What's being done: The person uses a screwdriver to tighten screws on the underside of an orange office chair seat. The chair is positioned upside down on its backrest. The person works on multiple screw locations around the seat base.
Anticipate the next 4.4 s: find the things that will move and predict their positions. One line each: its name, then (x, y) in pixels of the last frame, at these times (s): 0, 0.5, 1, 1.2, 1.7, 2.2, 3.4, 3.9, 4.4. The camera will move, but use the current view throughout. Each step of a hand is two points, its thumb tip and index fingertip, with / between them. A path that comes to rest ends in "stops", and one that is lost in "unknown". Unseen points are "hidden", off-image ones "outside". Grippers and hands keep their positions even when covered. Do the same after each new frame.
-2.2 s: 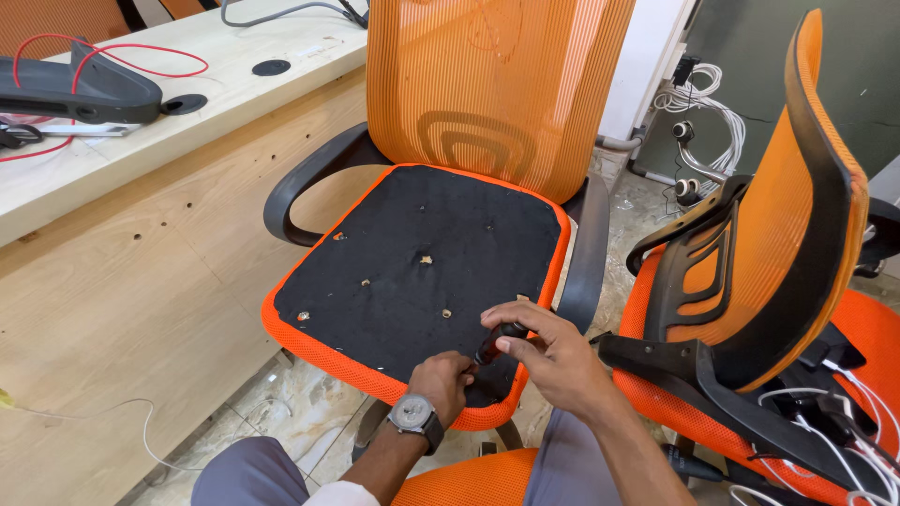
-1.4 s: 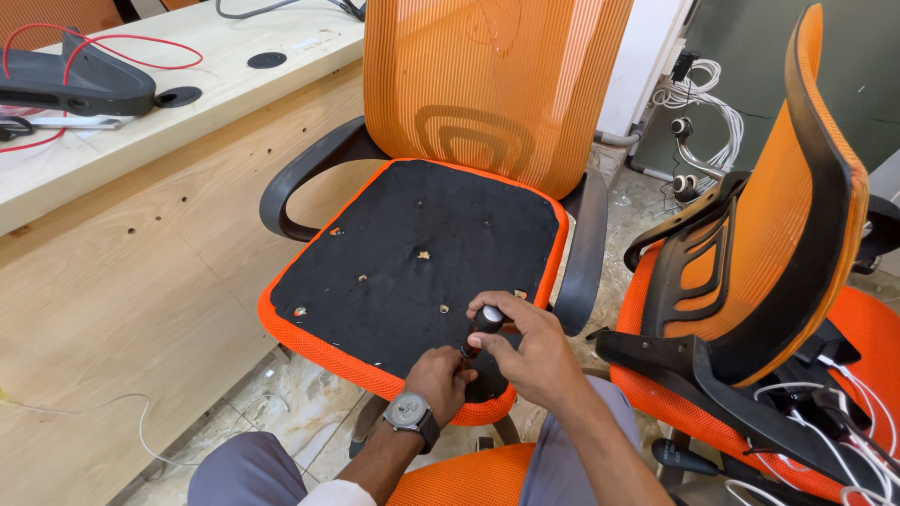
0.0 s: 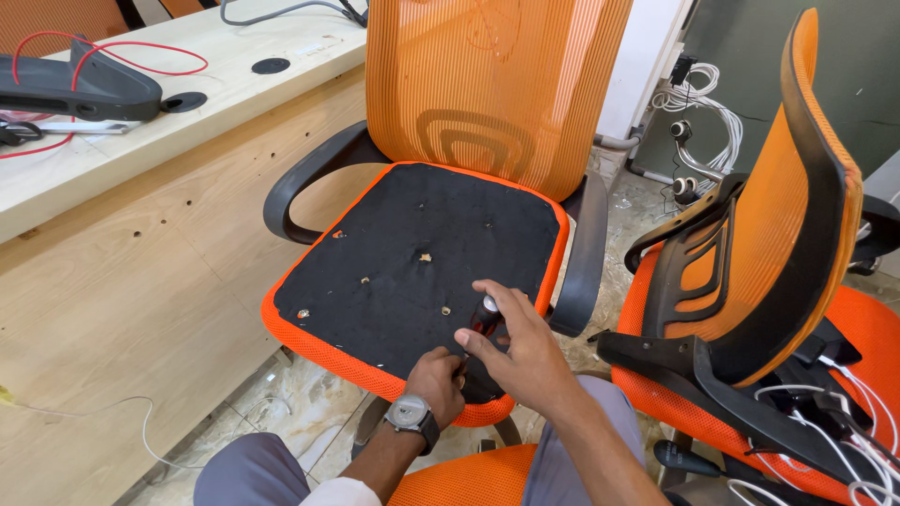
screwdriver with dark red and black handle: (481, 325) (483, 332) (482, 327) (485, 327) (488, 331) (491, 345) (472, 329) (479, 326) (482, 334)
right hand: (466, 337)/(477, 291) (470, 342)/(473, 296) (479, 336)/(475, 280) (468, 334)/(484, 286) (492, 338)/(488, 280) (485, 301)/(529, 309) (460, 343)/(460, 296) (481, 334)/(466, 277) (458, 323)/(464, 286)

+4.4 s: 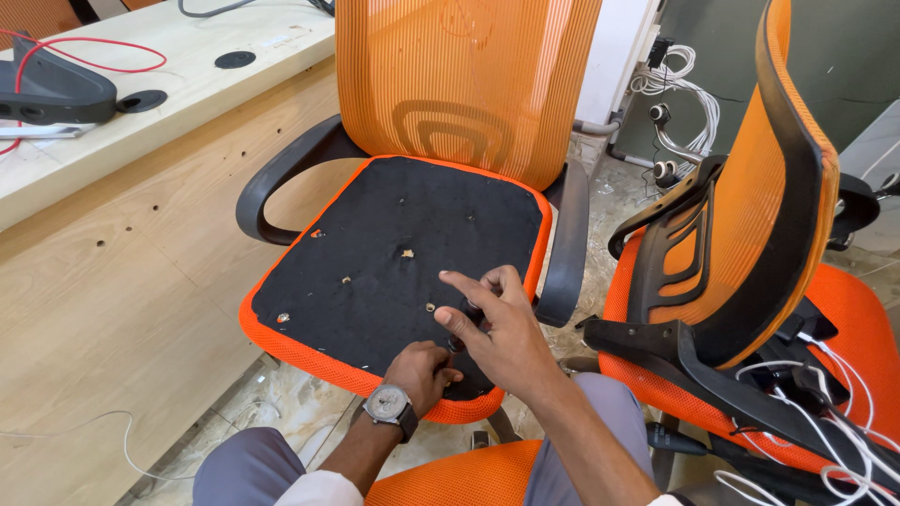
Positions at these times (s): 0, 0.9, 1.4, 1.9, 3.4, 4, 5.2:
left hand: (458, 374)/(445, 371) (455, 373)/(446, 369) (458, 376)/(446, 371) (449, 367)/(447, 364) (445, 361)/(450, 355) (442, 365)/(450, 361) (445, 361)/(456, 352)
right hand: (439, 317)/(444, 278) (438, 337)/(451, 294) (443, 328)/(464, 301) (444, 335)/(463, 297) (454, 327)/(457, 263) (456, 329)/(466, 276) (474, 320)/(475, 255)

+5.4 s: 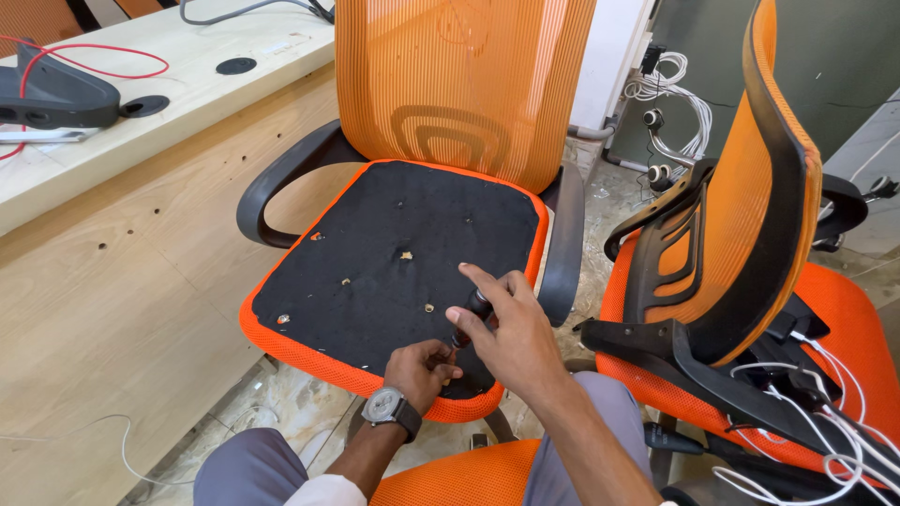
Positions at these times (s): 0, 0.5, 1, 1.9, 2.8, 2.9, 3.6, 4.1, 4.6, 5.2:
right hand: (458, 319)/(469, 269) (453, 317)/(479, 268) (450, 319)/(476, 269) (468, 318)/(468, 252) (448, 320)/(470, 279) (448, 327)/(472, 273) (452, 327)/(447, 269) (450, 324)/(451, 267) (464, 314)/(472, 273) (464, 314)/(465, 272)

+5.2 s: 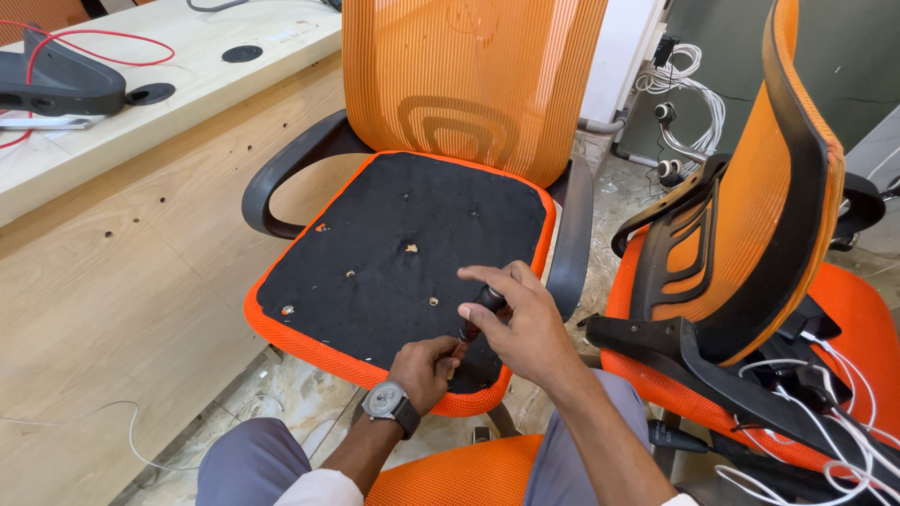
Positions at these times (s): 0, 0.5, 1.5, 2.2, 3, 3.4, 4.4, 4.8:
left hand: (452, 356)/(460, 346) (451, 361)/(456, 349) (453, 353)/(457, 347) (442, 370)/(446, 362) (435, 359)/(448, 350) (442, 363)/(442, 358) (448, 354)/(459, 341) (448, 357)/(453, 351)
right hand: (466, 310)/(466, 269) (468, 316)/(474, 257) (463, 297)/(488, 270) (467, 304)/(473, 262) (461, 300)/(476, 254) (468, 314)/(466, 257) (465, 308)/(479, 246) (460, 300)/(477, 255)

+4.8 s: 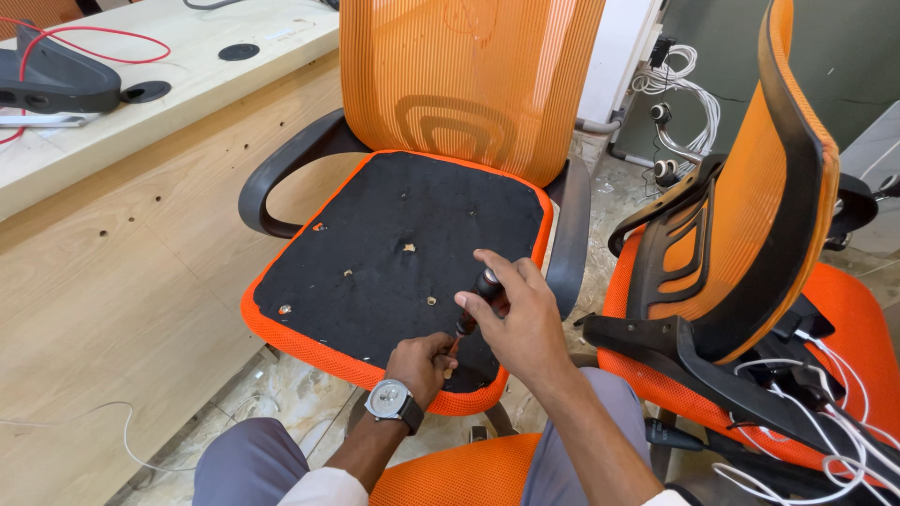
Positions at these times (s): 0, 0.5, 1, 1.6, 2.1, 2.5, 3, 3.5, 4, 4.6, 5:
screwdriver with dark red and black handle: (477, 301) (479, 306) (478, 304) (475, 304) (468, 309) (473, 311) (488, 320) (480, 312) (475, 307) (468, 305) (470, 299)
left hand: (447, 356)/(453, 350) (447, 362)/(442, 357) (447, 355)/(454, 349) (447, 362)/(446, 356) (439, 366)/(454, 348) (436, 363)/(455, 348) (447, 367)/(448, 354) (446, 363)/(448, 357) (458, 374)/(442, 366) (434, 362)/(452, 351) (445, 366)/(449, 359)
right hand: (461, 299)/(478, 253) (461, 303)/(478, 257) (461, 304)/(484, 249) (457, 312)/(476, 253) (463, 318)/(462, 257) (467, 319)/(467, 264) (465, 323)/(483, 273) (474, 323)/(480, 259) (472, 318)/(465, 254) (447, 307)/(460, 267) (450, 305)/(454, 253)

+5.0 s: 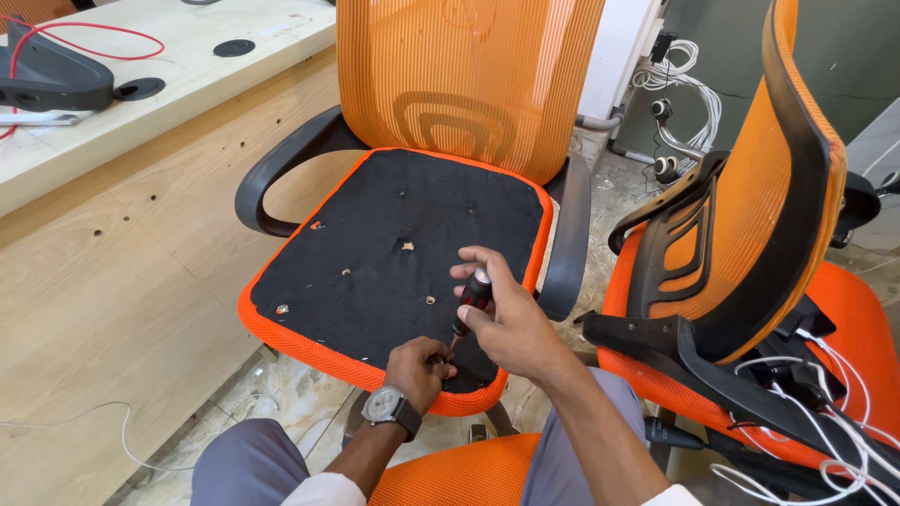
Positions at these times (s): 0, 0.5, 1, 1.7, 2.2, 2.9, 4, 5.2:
right hand: (451, 306)/(456, 252) (456, 314)/(471, 258) (448, 301)/(476, 276) (455, 316)/(469, 273) (451, 322)/(478, 308) (471, 312)/(479, 255) (458, 324)/(448, 283) (459, 313)/(463, 265)

